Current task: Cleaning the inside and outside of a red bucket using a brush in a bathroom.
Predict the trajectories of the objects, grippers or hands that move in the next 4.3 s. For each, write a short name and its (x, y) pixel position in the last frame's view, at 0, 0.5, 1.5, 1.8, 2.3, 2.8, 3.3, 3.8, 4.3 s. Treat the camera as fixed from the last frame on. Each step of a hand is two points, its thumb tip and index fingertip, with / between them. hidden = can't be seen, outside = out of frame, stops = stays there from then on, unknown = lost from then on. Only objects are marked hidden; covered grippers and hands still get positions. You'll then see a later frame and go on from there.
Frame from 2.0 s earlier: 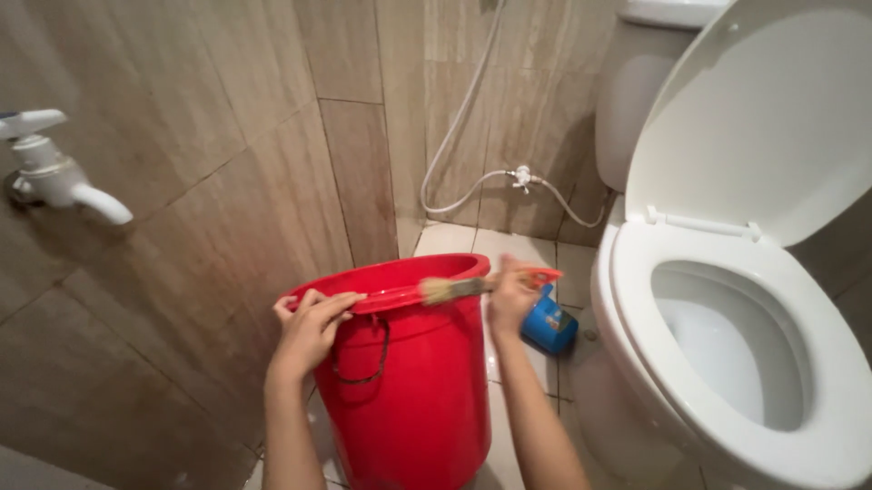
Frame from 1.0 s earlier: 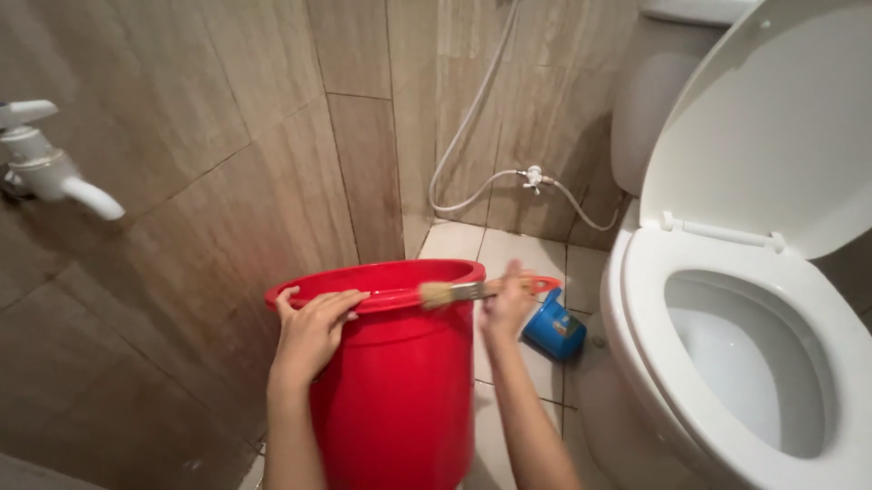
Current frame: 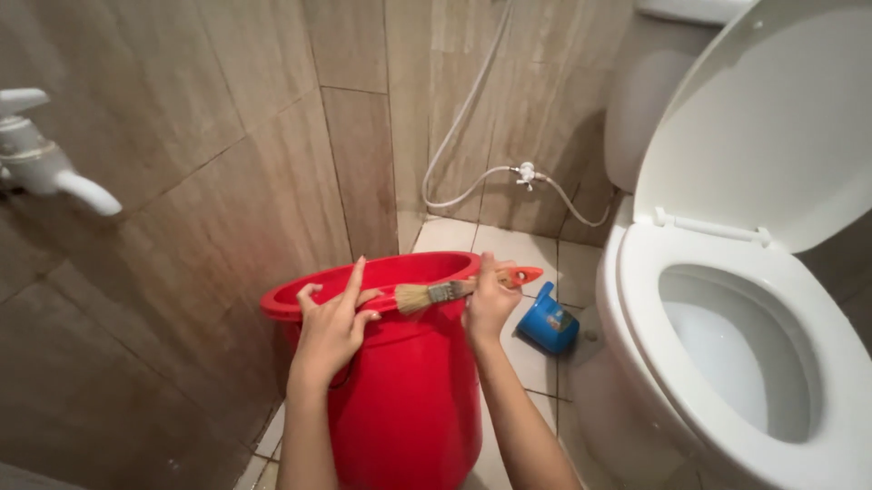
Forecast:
paintbrush with orange-tipped handle: (469, 286) (466, 287) (504, 284) (457, 294) (541, 273) (431, 351) (442, 335) (433, 339) (436, 351)
left hand: (373, 310)/(360, 259) (367, 320)/(374, 300) (340, 315)/(351, 301) (343, 319)/(354, 303) (332, 320)/(339, 302) (365, 316)/(356, 301) (369, 320)/(360, 304) (366, 318)/(360, 304) (359, 324)/(356, 308)
right hand: (489, 255)/(488, 273) (487, 252)/(486, 270) (527, 255)/(524, 275) (488, 263)/(486, 279) (571, 256)/(564, 271) (426, 349)/(447, 370) (439, 329)/(453, 352) (429, 336)/(448, 361) (444, 342)/(457, 364)

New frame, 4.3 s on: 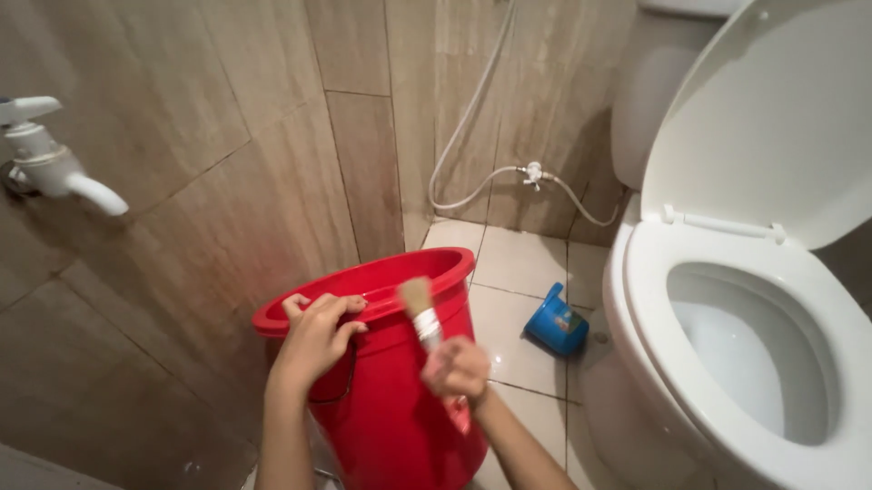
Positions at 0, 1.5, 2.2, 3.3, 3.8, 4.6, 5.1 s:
red plastic bucket: (388, 367) (376, 378) (370, 379) (373, 378) (373, 376) stops
paintbrush with orange-tipped handle: (436, 350) (456, 269) (468, 272) (467, 317) (462, 369) (482, 351) (490, 336)
left hand: (360, 322)/(357, 307) (349, 326)/(354, 308) (334, 324)/(345, 309) (352, 324)/(363, 306) (350, 321)/(361, 304) (345, 322)/(353, 306) (352, 317)/(360, 298)
right hand: (444, 341)/(456, 364) (453, 242)/(473, 250) (455, 254)/(485, 259) (460, 301)/(489, 326) (459, 360)/(475, 389) (478, 343)/(498, 367) (483, 336)/(499, 336)

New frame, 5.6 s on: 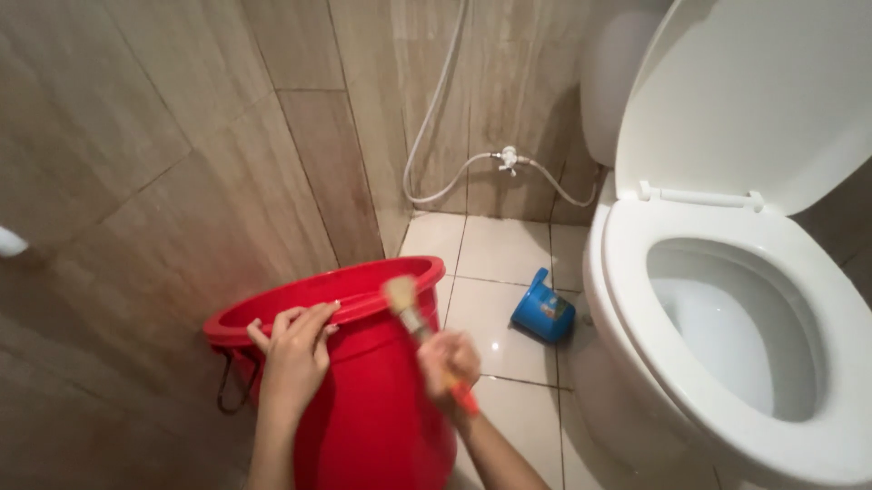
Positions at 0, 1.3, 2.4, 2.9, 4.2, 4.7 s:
red plastic bucket: (354, 376) (354, 385) (389, 375) (381, 385) (377, 396) (376, 390)
paintbrush with orange-tipped handle: (431, 344) (471, 321) (509, 349) (418, 345) (468, 268) (474, 266)
left hand: (327, 330)/(335, 305) (322, 337)/(327, 317) (358, 321)/(359, 283) (319, 330)/(305, 294) (316, 328)/(274, 311) (310, 330)/(267, 315)
right hand: (432, 341)/(443, 361) (463, 325)/(475, 336) (501, 341)/(511, 350) (411, 342)/(435, 349) (464, 253)/(480, 261) (466, 251)/(485, 260)

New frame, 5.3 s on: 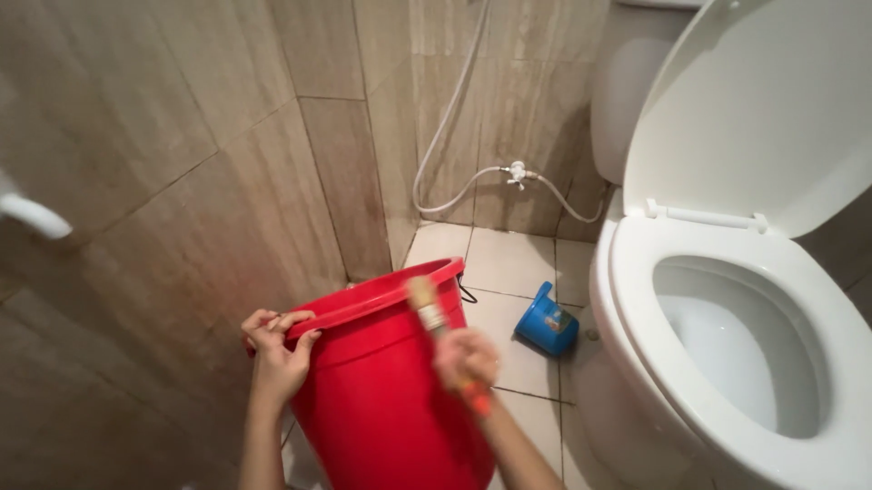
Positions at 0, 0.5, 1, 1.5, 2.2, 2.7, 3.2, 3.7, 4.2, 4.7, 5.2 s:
red plastic bucket: (387, 380) (388, 380) (392, 378) (391, 378) (393, 386) (385, 390) (387, 394) (387, 394) (391, 399) (390, 404) (383, 395)
paintbrush with orange-tipped handle: (448, 344) (403, 366) (456, 334) (485, 315) (480, 245) (455, 254) (398, 270) (488, 250) (376, 283) (447, 270) (499, 267)
left hand: (315, 329)/(278, 314) (319, 332)/(282, 324) (320, 335)/(282, 327) (318, 332)/(281, 328) (320, 343)/(287, 331) (314, 340)/(298, 330) (319, 337)/(281, 332) (325, 335)/(284, 328) (339, 327)/(304, 305) (341, 327)/(299, 309) (305, 340)/(298, 326)
right hand: (446, 337)/(458, 356) (408, 366)/(435, 383) (459, 331)/(479, 353) (476, 315)/(492, 332) (467, 228)/(492, 220) (448, 239)/(462, 233) (390, 255)/(398, 243) (477, 234)/(501, 237) (359, 274)/(376, 271) (433, 255)/(454, 260) (494, 255)/(506, 265)

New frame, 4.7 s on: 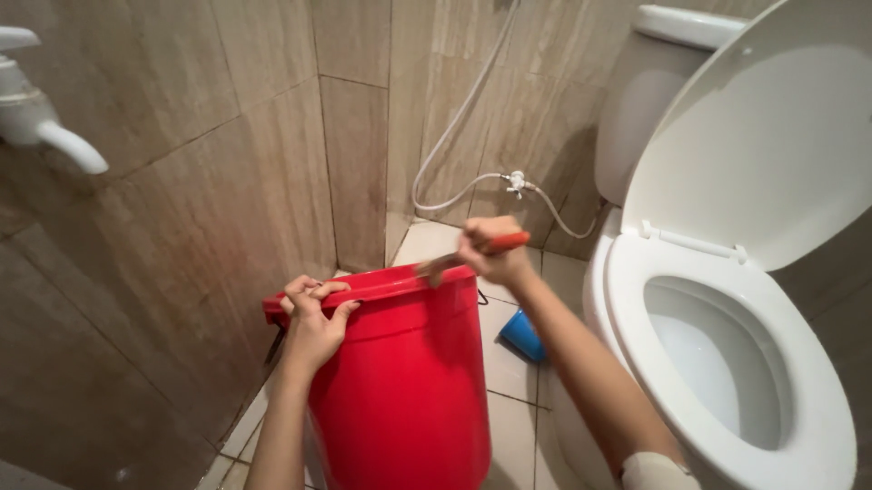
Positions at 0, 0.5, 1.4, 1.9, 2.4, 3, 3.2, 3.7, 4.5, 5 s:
red plastic bucket: (396, 380) (388, 371) (373, 365) (377, 362) (379, 363) (397, 359) (404, 345) (406, 308) (412, 307) (431, 319)
paintbrush with orange-tipped handle: (471, 255) (514, 260) (445, 309) (441, 332) (461, 330) (484, 467) (480, 475) outside (547, 436) (567, 440)
left hand: (354, 301)/(317, 279) (320, 310)/(313, 296) (270, 325)/(270, 312) (312, 317)/(257, 291) (320, 328)/(271, 297) (374, 324)/(343, 289) (390, 348)/(368, 321) (365, 381)/(359, 368) (321, 284)/(321, 292) (360, 298)/(346, 295)
right hand: (459, 239)/(479, 246) (511, 248)/(521, 259) (436, 305)/(447, 317) (440, 325)/(448, 334) (460, 330)/(468, 341) (486, 463)/(490, 468) (479, 482)/outside (505, 489)/outside (575, 434)/(558, 433) (586, 445)/(574, 442)

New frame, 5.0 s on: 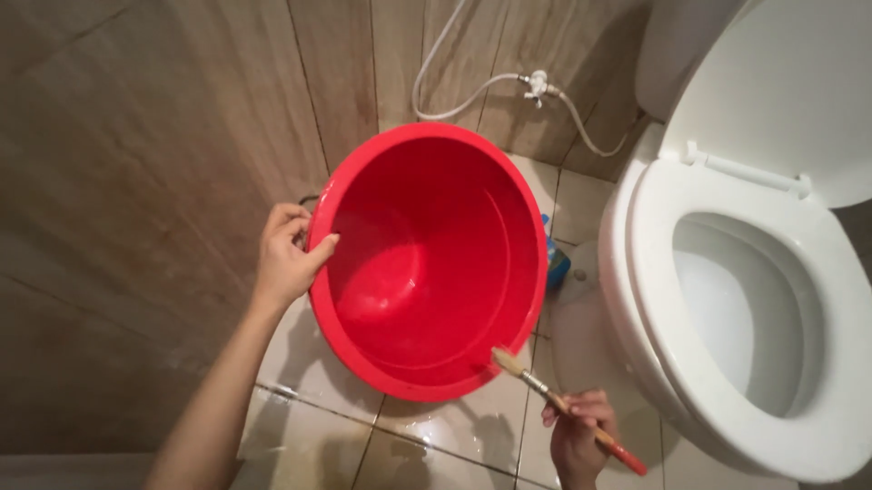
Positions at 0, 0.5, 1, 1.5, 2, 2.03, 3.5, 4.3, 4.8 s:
red plastic bucket: (424, 261) (389, 261) (365, 262) (365, 262) (365, 262) (365, 262) (365, 262) (365, 262) (385, 259)
paintbrush with orange-tipped handle: (567, 410) (471, 391) (434, 379) (456, 391) (391, 378) (390, 379) (443, 387) (418, 379) (422, 375)
clear plastic cup: hidden outside outside (405, 476) (380, 361) (380, 361) (381, 415) (342, 442) (342, 442)
left hand: (333, 239)/(317, 233) (357, 288)/(344, 269) outside/(345, 437) outside/(386, 453) (393, 379)/(360, 339) (391, 378)/(358, 339) (400, 420)/(380, 397) outside/(298, 485) (309, 308)/(314, 286)
right hand: (589, 419)/(574, 411) (465, 398)/(471, 398) (439, 388)/(440, 379) (453, 392)/(460, 385) (385, 390)/(386, 381) (384, 390)/(384, 379) (443, 383)/(448, 381) (411, 397)/(414, 395) (418, 390)/(420, 387)

